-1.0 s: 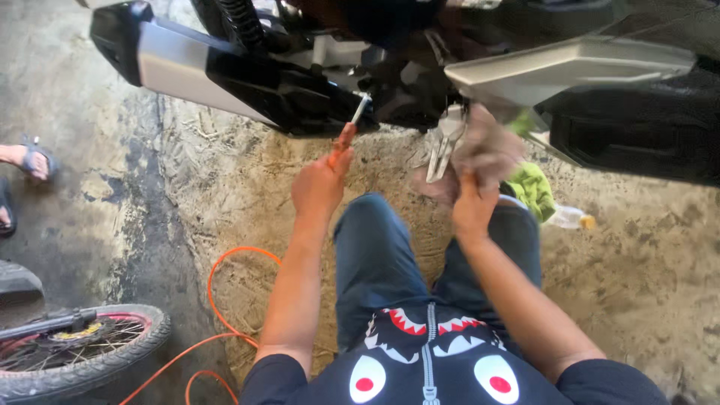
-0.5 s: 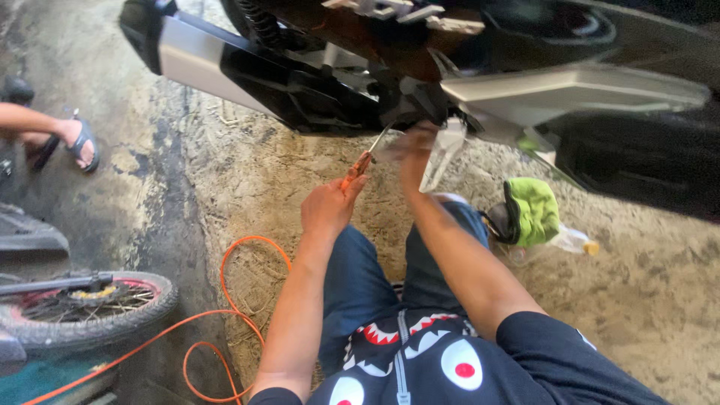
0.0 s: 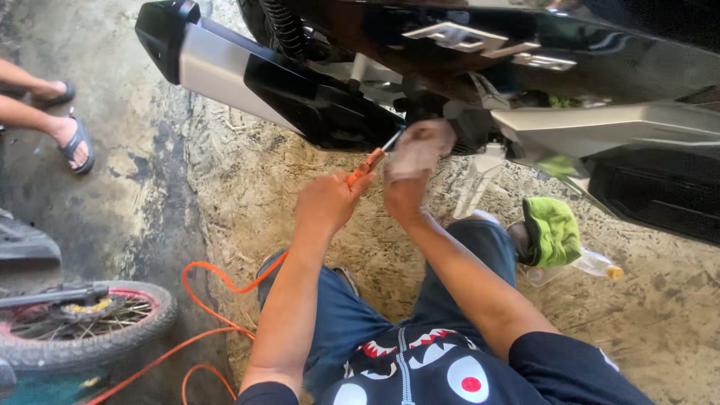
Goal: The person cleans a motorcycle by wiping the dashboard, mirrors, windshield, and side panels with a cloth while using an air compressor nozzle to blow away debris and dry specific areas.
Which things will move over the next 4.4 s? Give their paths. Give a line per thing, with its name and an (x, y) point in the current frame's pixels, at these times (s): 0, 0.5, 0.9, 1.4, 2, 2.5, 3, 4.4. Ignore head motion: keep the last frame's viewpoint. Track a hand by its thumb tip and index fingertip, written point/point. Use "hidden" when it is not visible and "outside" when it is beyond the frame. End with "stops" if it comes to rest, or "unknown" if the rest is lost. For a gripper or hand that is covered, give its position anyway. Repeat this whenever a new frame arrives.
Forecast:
orange air blow gun with metal nozzle: (368, 165) (362, 154) (355, 152) (342, 154) (354, 192) (260, 186) (201, 169) (182, 187)
pinkish-brown wiping cloth: (420, 150) (427, 173) (444, 191) (430, 142) (447, 183) (383, 170) (330, 153) (302, 193)
left hand: (372, 175)/(347, 192) (359, 172)/(344, 184) (349, 166)/(335, 177) (336, 167)/(323, 176) (351, 202)/(335, 201) (256, 197)/(250, 201) (186, 177)/(194, 193) (170, 195)/(191, 204)
right hand: (409, 152)/(424, 132) (430, 174)/(432, 167) (460, 201)/(464, 194) (420, 167)/(428, 141) (471, 182)/(460, 179) (350, 175)/(352, 179) (299, 163)/(317, 145) (320, 195)/(305, 193)

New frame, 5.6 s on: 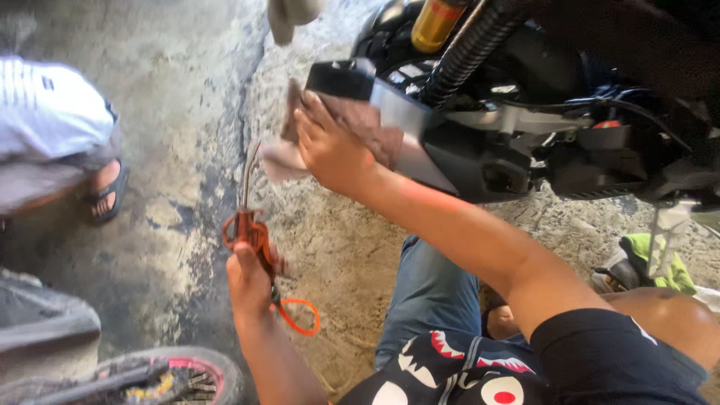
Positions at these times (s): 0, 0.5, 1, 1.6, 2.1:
orange air blow gun with metal nozzle: (249, 231) (323, 197) (460, 137) (485, 109) (519, 93)
pinkish-brown wiping cloth: (338, 130) (385, 82) (633, 94) hidden hidden
left hand: (241, 243)/(270, 236) (318, 207)/(333, 235) (464, 154)/(440, 165) (493, 127)/(454, 148) (532, 100)/(485, 123)
right hand: (306, 141)/(301, 114) (379, 109)/(385, 79) (584, 78)/(574, 95) (547, 73)/(544, 78) (561, 69)/(564, 64)

